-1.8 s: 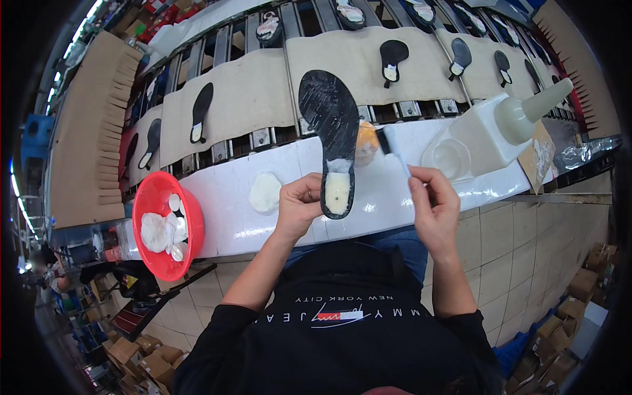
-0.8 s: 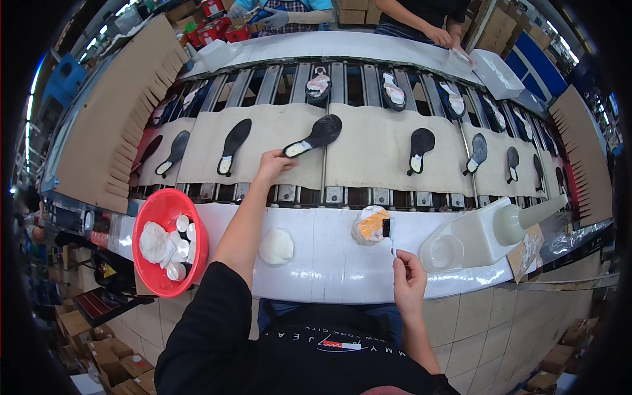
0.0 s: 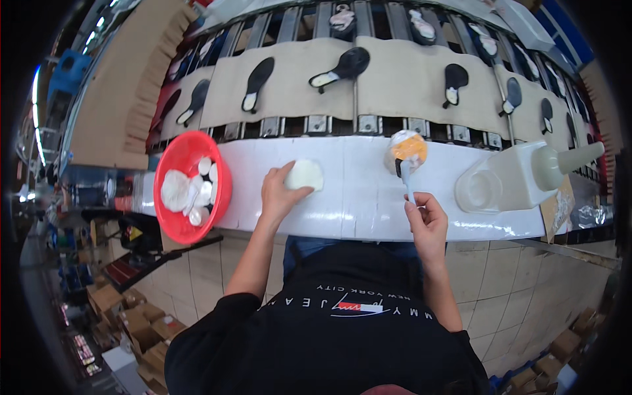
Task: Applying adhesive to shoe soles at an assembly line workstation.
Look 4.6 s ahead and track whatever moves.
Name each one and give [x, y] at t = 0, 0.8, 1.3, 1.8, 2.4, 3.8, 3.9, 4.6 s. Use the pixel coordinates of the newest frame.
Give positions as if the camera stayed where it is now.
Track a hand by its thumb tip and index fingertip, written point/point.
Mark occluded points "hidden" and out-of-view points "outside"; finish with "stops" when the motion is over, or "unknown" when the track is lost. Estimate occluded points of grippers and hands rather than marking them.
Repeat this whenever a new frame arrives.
light blue glue brush: [407, 183] [384, 196] [412, 184] [360, 206] [359, 208] [377, 160] [384, 159] [344, 135]
stack of round white pads: [305, 177] [350, 201] [363, 196] [353, 196] [350, 200] [335, 189] [334, 186] [313, 160]
left hand: [308, 191]/[291, 166] [346, 215]/[347, 186] [363, 221]/[364, 199] [352, 216]/[349, 215] [353, 217]/[351, 217] [333, 201]/[333, 207] [332, 199]/[333, 206] [322, 177]/[321, 184]
right hand: [406, 209]/[406, 202] [373, 213]/[375, 203] [381, 200]/[386, 182] [370, 211]/[368, 202] [369, 213]/[370, 208] [367, 184]/[370, 178] [364, 182]/[368, 176] [335, 149]/[338, 149]

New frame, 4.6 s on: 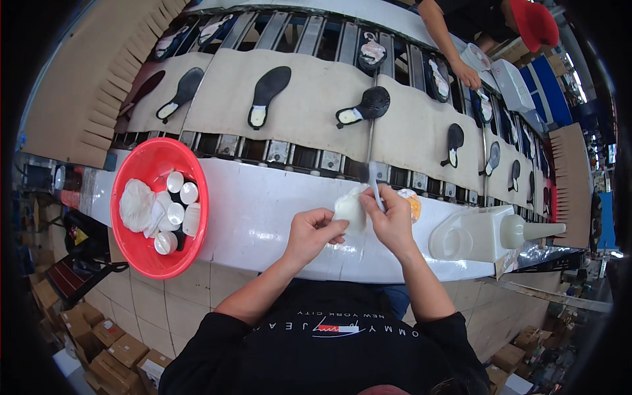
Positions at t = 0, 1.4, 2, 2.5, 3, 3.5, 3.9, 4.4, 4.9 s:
light blue glue brush: [375, 187] [380, 46] [382, 54] [393, 53] [322, 81] [318, 76] [309, 79] stops
stack of round white pads: [350, 211] [321, 146] [315, 143] [308, 131] [294, 104] [291, 95] [295, 97] [296, 96] [296, 102]
left hand: [344, 225]/[340, 230] [325, 146]/[328, 141] [318, 143]/[321, 136] [298, 134]/[304, 120] [294, 121]/[295, 103] [288, 109]/[290, 98] [295, 114]/[289, 97] [298, 114]/[292, 98] [295, 118]/[288, 99]
right hand: [364, 199]/[366, 199] [376, 59]/[380, 59] [369, 65]/[399, 53] [381, 58]/[411, 56] [316, 98]/[316, 96] [303, 102]/[306, 102] [300, 103]/[304, 105] stops

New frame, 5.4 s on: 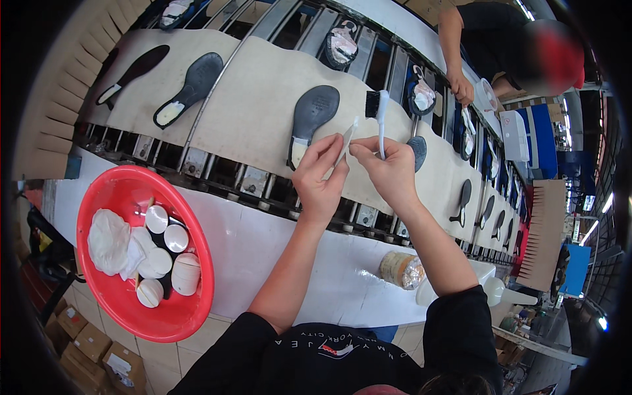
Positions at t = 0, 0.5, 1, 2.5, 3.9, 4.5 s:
light blue glue brush: [381, 124] [368, 124] [384, 113] [370, 37] [370, 45] [361, 39]
stack of round white pads: [347, 140] [346, 137] [329, 129] [284, 130] [282, 128] [343, 98]
left hand: [342, 158]/[340, 138] [339, 156]/[335, 139] [336, 149]/[328, 130] [279, 147]/[278, 138] [281, 143]/[281, 139] [339, 100]/[336, 88]
right hand: [358, 150]/[356, 150] [359, 145]/[361, 147] [343, 137]/[342, 135] [353, 50]/[366, 51] [358, 56]/[363, 60] [356, 54]/[360, 56]

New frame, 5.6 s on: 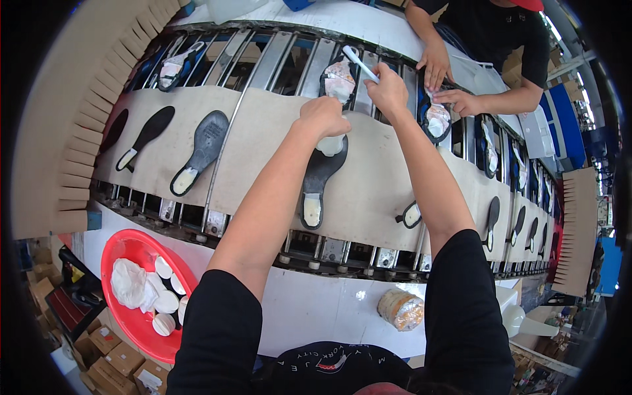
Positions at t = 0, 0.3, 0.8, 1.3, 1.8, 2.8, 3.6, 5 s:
black shoe sole with heel: [319, 176] [319, 176] [319, 176] [327, 179] [381, 325] [387, 326] [376, 332] [377, 331]
light blue glue brush: [362, 65] [388, 77] [456, 275] [452, 330] [439, 325] [446, 336] [408, 302] [395, 332]
stack of round white pads: [331, 141] [325, 164] [261, 305] stops
left hand: [339, 128]/[333, 118] [324, 158]/[316, 147] [293, 270]/[282, 246] [316, 207]/[315, 192] [334, 351]/[343, 322] [336, 359]/[355, 324] [330, 365]/[348, 334] [336, 365]/[352, 336]
right hand: [368, 83]/[374, 77] [392, 97]/[396, 94] [461, 296]/[465, 281] [450, 347]/[456, 338] [438, 340]/[442, 334] [445, 347]/[441, 336] [416, 313]/[417, 308] [396, 351]/[400, 343]

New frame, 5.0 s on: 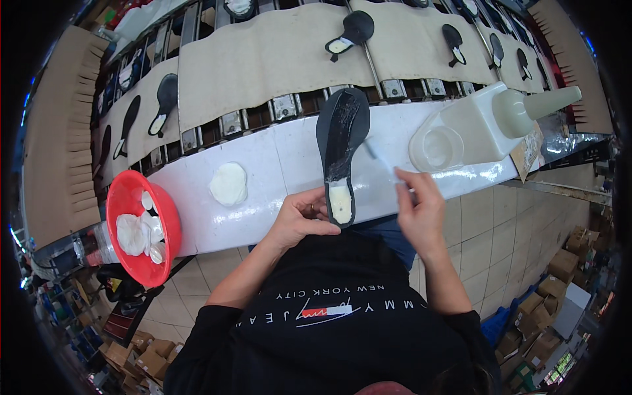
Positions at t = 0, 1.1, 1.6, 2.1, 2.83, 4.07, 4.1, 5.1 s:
black shoe sole with heel: [341, 150] [329, 157] [329, 156] [323, 157] [326, 153] [311, 146] [311, 145] [286, 141]
light blue glue brush: [383, 163] [357, 142] [380, 92] [358, 91] [320, 157] [339, 194] [336, 194] [324, 208]
left hand: [336, 232]/[341, 190] [319, 236]/[327, 197] [313, 234]/[321, 196] [314, 234]/[322, 196] [324, 233]/[331, 192] [316, 213]/[318, 175] [315, 211]/[318, 173] [292, 217]/[296, 175]
right hand: [400, 192]/[397, 177] [384, 156]/[377, 145] [400, 115]/[395, 104] [385, 106]/[378, 97] [354, 163]/[345, 152] [369, 210]/[360, 198] [365, 212]/[356, 201] [360, 223]/[350, 212]

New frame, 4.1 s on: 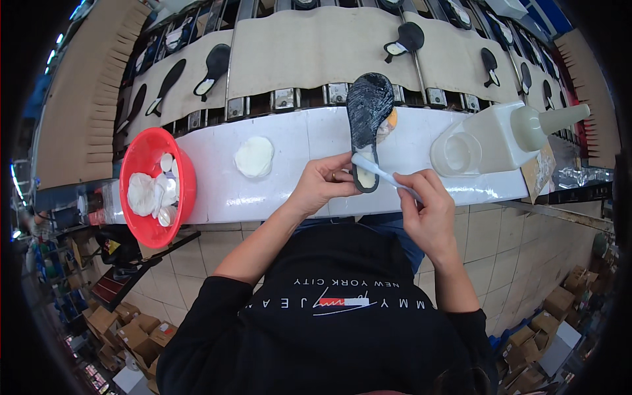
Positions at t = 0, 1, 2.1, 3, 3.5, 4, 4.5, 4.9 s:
black shoe sole with heel: [366, 125] [348, 114] [332, 87] [332, 46] stops
light blue glue brush: [383, 174] [373, 182] [421, 126] [376, 124] [306, 142] [308, 120] [300, 136] [291, 136]
stack of round white pads: [254, 157] [254, 157] [254, 157] [251, 155] [261, 156] [281, 166] [280, 155] [285, 157]
left hand: [357, 190]/[363, 156] [336, 190]/[346, 151] [323, 144]/[328, 113] [240, 161]/[225, 147] [261, 167]/[253, 154] [270, 166]/[273, 153] [286, 171]/[283, 154] [288, 175]/[279, 153]
right hand: [407, 195]/[402, 181] [403, 202]/[398, 188] [427, 157]/[422, 146] [376, 154]/[367, 149] [299, 170]/[297, 168] [293, 155]/[290, 135] [296, 159]/[294, 152] [293, 160]/[298, 157]

